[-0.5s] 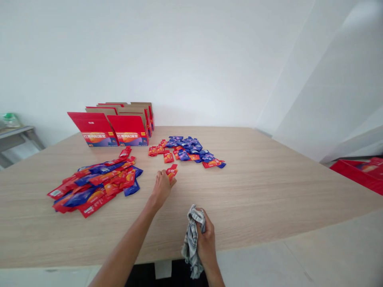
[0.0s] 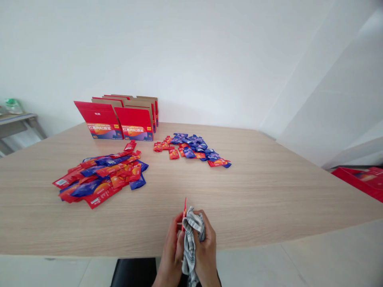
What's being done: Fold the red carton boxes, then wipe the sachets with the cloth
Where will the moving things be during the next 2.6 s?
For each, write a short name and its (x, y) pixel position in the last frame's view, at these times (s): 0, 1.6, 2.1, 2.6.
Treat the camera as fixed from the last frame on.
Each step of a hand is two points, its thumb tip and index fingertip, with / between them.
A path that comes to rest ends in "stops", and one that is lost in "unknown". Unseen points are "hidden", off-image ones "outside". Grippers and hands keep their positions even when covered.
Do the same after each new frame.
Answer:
grey striped cloth: (191, 243) (181, 249) (189, 250) (183, 254)
red sachet: (184, 216) (169, 231) (178, 234) (173, 235)
left hand: (182, 230)/(186, 216) (160, 240)/(166, 219) (173, 252)/(180, 226) (164, 249)/(168, 224)
right hand: (189, 219)/(187, 220) (177, 245)/(171, 238) (183, 239)/(178, 243) (179, 246)/(174, 246)

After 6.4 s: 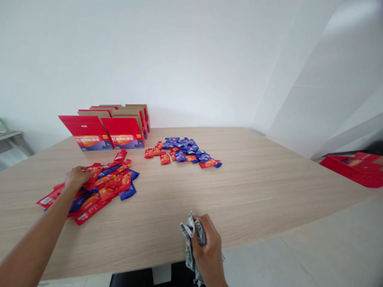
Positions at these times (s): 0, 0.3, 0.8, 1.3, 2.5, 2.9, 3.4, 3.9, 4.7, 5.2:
grey striped cloth: (193, 242) (192, 241) (198, 231) (202, 221) (201, 222) (198, 225) (185, 224) (178, 216) (170, 180) (167, 173)
blue sachet: hidden hidden hidden (180, 155) (183, 167) (178, 194) (167, 201) (164, 203) (161, 163) (160, 160)
left hand: (97, 160)/(92, 160) (92, 169)/(91, 168) (135, 162)/(133, 161) (183, 157)/(179, 153) (187, 167)/(185, 166) (174, 198)/(182, 193) (158, 206)/(169, 198) (159, 207)/(168, 203) (160, 161)/(168, 163) (158, 160)/(166, 161)
right hand: (193, 224)/(189, 227) (194, 224)/(189, 227) (200, 215)/(195, 216) (204, 210)/(198, 208) (203, 211)/(198, 209) (198, 212)/(194, 216) (183, 212)/(183, 214) (178, 202)/(175, 205) (169, 169)/(168, 170) (165, 164)/(163, 164)

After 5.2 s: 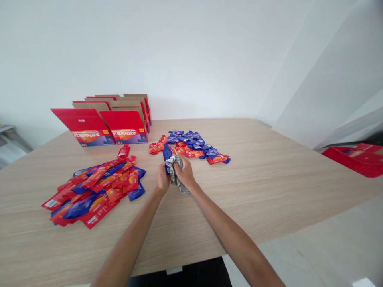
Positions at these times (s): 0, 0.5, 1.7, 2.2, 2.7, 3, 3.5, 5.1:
grey striped cloth: (177, 171) (180, 169) (178, 183) (179, 179) (182, 177) (182, 176) (183, 173) (177, 190)
blue sachet: (168, 158) (176, 175) (165, 171) (165, 174) (177, 179) (177, 179) (182, 188) hidden
left hand: (166, 157)/(174, 159) (172, 169)/(178, 166) (169, 168)/(169, 169) (162, 166)/(169, 164) (174, 169)/(180, 170) (175, 170)/(181, 170) (180, 171)/(185, 173) (120, 158)/(116, 155)
right hand: (174, 162)/(172, 162) (177, 160)/(175, 159) (175, 172)/(174, 174) (178, 172)/(176, 173) (181, 171)/(177, 168) (179, 172)/(176, 169) (183, 170)/(178, 167) (171, 185)/(168, 182)

